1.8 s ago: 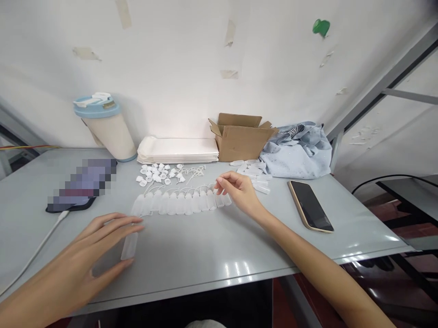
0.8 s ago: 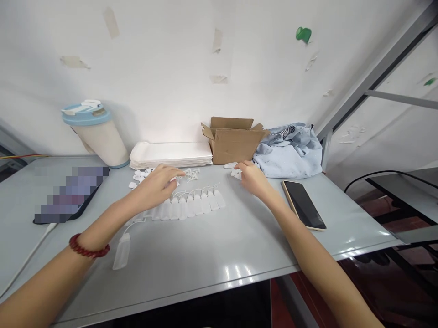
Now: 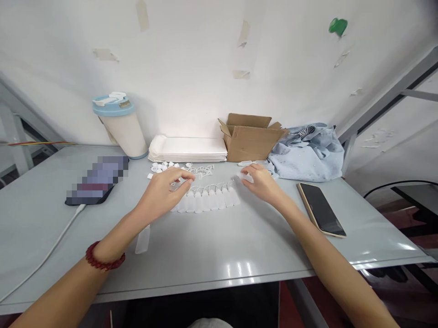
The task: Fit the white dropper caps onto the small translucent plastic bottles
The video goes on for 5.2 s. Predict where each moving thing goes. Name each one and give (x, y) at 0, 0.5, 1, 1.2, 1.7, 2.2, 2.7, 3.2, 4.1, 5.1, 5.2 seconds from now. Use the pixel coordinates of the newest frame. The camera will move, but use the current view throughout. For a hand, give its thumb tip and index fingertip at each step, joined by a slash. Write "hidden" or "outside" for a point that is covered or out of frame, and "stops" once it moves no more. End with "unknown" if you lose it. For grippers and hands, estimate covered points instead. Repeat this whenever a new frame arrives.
small translucent plastic bottle: (242, 179) (218, 191) (217, 190) (218, 189) (216, 192) (216, 194) (215, 197) (215, 201) (213, 206) (156, 244) (156, 243)
white dropper cap: (191, 180) (203, 191) (205, 193) (204, 193) (205, 193) (205, 194) (206, 196) (206, 197) (213, 195) (157, 228) (157, 227)
left hand: (190, 181)/(195, 181) (202, 190)/(206, 193) (203, 193)/(207, 196) (203, 193)/(205, 196) (202, 197)/(206, 200) (202, 198)/(206, 202) (209, 198)/(208, 197) (206, 189)/(207, 203) (214, 214)/(213, 198) (156, 251)/(161, 230) (155, 251)/(161, 229)
right hand: (243, 179)/(240, 175) (223, 196)/(216, 191) (223, 195)/(216, 189) (222, 194)/(217, 187) (219, 197)/(213, 189) (218, 199)/(211, 192) (215, 205)/(209, 194) (213, 207)/(208, 199) (211, 201)/(210, 197) (213, 200)/(210, 206) (213, 200)/(210, 205)

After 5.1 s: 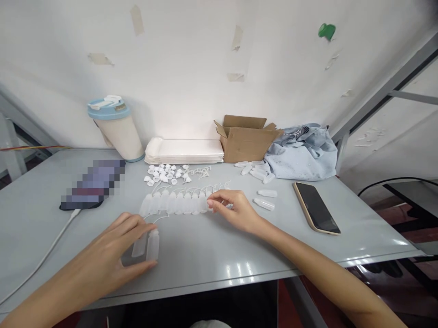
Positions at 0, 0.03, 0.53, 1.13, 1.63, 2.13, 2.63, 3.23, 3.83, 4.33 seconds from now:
small translucent plastic bottle: (264, 204) (264, 204) (264, 204) (264, 204) (264, 203) (264, 203) (254, 200) (221, 190) (218, 191) (217, 191)
white dropper cap: hidden hidden hidden hidden hidden hidden (186, 173) (201, 185) (208, 191) (208, 189)
left hand: (153, 254)/(158, 232) (153, 253)/(158, 231) (146, 249)/(157, 222) (155, 239)/(155, 215) (178, 172)/(184, 173) (176, 181)/(189, 176) (183, 178)/(191, 174) (198, 190)/(204, 186) (203, 196)/(213, 195) (204, 195)/(215, 191)
right hand: (210, 201)/(207, 207) (210, 201)/(207, 206) (210, 204)/(207, 208) (214, 199)/(211, 203) (243, 184)/(242, 191) (260, 199)/(259, 194) (258, 199)/(257, 201) (220, 195)/(217, 188) (217, 199)/(214, 187) (218, 199)/(213, 188)

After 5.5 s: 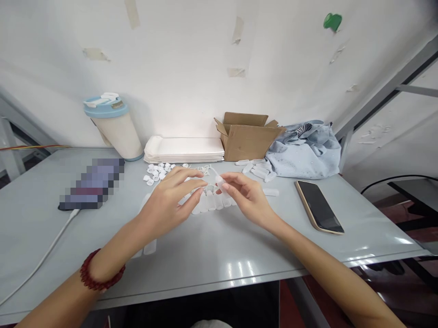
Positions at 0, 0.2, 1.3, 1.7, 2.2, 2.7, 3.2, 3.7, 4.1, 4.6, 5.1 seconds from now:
small translucent plastic bottle: (222, 185) (223, 192) (211, 207) (210, 208) (178, 241) (160, 245) stops
small translucent plastic bottle: (271, 192) (271, 192) (271, 192) (271, 192) (271, 192) (271, 192) (271, 192) (271, 192) (266, 190) (263, 186) (246, 183)
white dropper cap: (218, 179) (218, 180) (210, 196) (210, 195) (180, 224) (164, 230) stops
left hand: (199, 190)/(208, 187) (206, 195)/(212, 182) (213, 214)/(217, 199) (213, 213)/(216, 200) (178, 253)/(186, 227) (159, 255)/(167, 232) (155, 254)/(165, 228) (172, 212)/(177, 203) (178, 173)/(184, 173) (174, 175)/(180, 171) (174, 176)/(180, 172)
right hand: (224, 185)/(218, 179) (225, 183)/(216, 181) (211, 198)/(203, 199) (210, 199)/(201, 200) (201, 229)/(194, 230) (205, 219)/(200, 221) (207, 219)/(203, 220) (228, 194)/(221, 194) (266, 190)/(264, 182) (265, 188)/(264, 187) (249, 186)/(248, 184)

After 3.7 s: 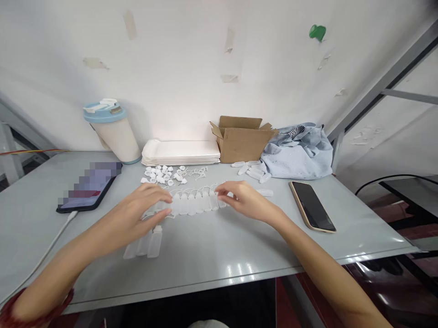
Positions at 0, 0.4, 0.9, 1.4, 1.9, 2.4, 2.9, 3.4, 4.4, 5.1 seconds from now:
small translucent plastic bottle: (265, 193) (260, 191) (258, 187) (241, 184) (229, 180) (227, 181) (225, 182) (219, 185) (214, 188) (214, 189)
white dropper cap: hidden hidden hidden hidden hidden hidden (177, 174) (191, 180) (207, 186) (210, 183)
left hand: (169, 213)/(173, 204) (175, 175)/(181, 175) (171, 177)/(177, 173) (171, 177)/(177, 174) (175, 176)/(181, 168) (175, 178)/(181, 165) (175, 177)/(180, 166) (188, 187)/(197, 174) (199, 202)/(209, 187) (195, 193)/(203, 186)
right hand: (223, 195)/(216, 195) (261, 191)/(259, 183) (261, 189)/(259, 188) (244, 187)/(244, 185) (230, 185)/(231, 179) (229, 186)/(229, 181) (228, 188)/(228, 182) (221, 191)/(221, 185) (215, 197)/(213, 182) (216, 195)/(211, 184)

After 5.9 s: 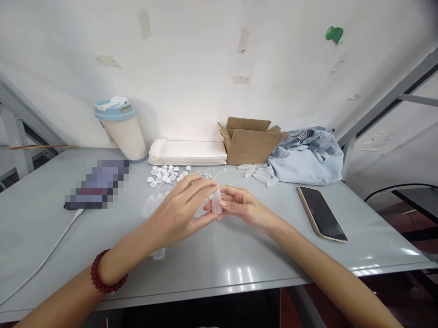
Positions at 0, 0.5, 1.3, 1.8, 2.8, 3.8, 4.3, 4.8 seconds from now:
small translucent plastic bottle: (216, 203) (217, 208) (177, 249) (174, 245) stops
small translucent plastic bottle: hidden hidden hidden hidden hidden (245, 174) (241, 175) (220, 194)
white dropper cap: (216, 191) (216, 195) (179, 232) (175, 228) (174, 229) (174, 229) (174, 229) hidden
white dropper cap: hidden hidden hidden hidden hidden (190, 168) (200, 180) (211, 190)
left hand: (216, 211)/(221, 190) (215, 213)/(222, 198) (173, 259)/(182, 234) (169, 255)/(179, 230) (193, 185)/(197, 185) (187, 170)/(194, 166) (200, 181)/(203, 180) (209, 192)/(214, 191)
right hand: (220, 202)/(207, 194) (215, 209)/(203, 202) (216, 207)/(211, 210) (218, 206)/(213, 209) (245, 177)/(238, 175) (254, 180)/(244, 178) (242, 177)/(234, 170) (219, 203)/(214, 184)

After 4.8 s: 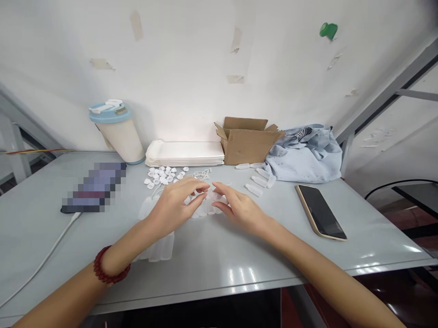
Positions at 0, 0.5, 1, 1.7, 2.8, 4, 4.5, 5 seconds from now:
small translucent plastic bottle: (216, 195) (217, 193) (218, 193) (219, 195) (221, 197) (216, 203) (207, 219) (181, 256)
white dropper cap: (207, 191) (209, 193) (210, 192) (213, 190) (218, 184) (216, 190) (209, 206) (184, 239)
left hand: (204, 192)/(210, 192) (205, 195)/(214, 199) (205, 193)/(213, 192) (209, 199)/(222, 194) (215, 207)/(221, 187) (215, 210)/(223, 193) (205, 224)/(213, 207) (177, 267)/(187, 239)
right hand: (215, 204)/(210, 184) (217, 201)/(211, 188) (219, 200)/(213, 187) (218, 200)/(212, 187) (223, 189)/(214, 185) (218, 195)/(212, 191) (209, 212)/(201, 211) (198, 253)/(194, 257)

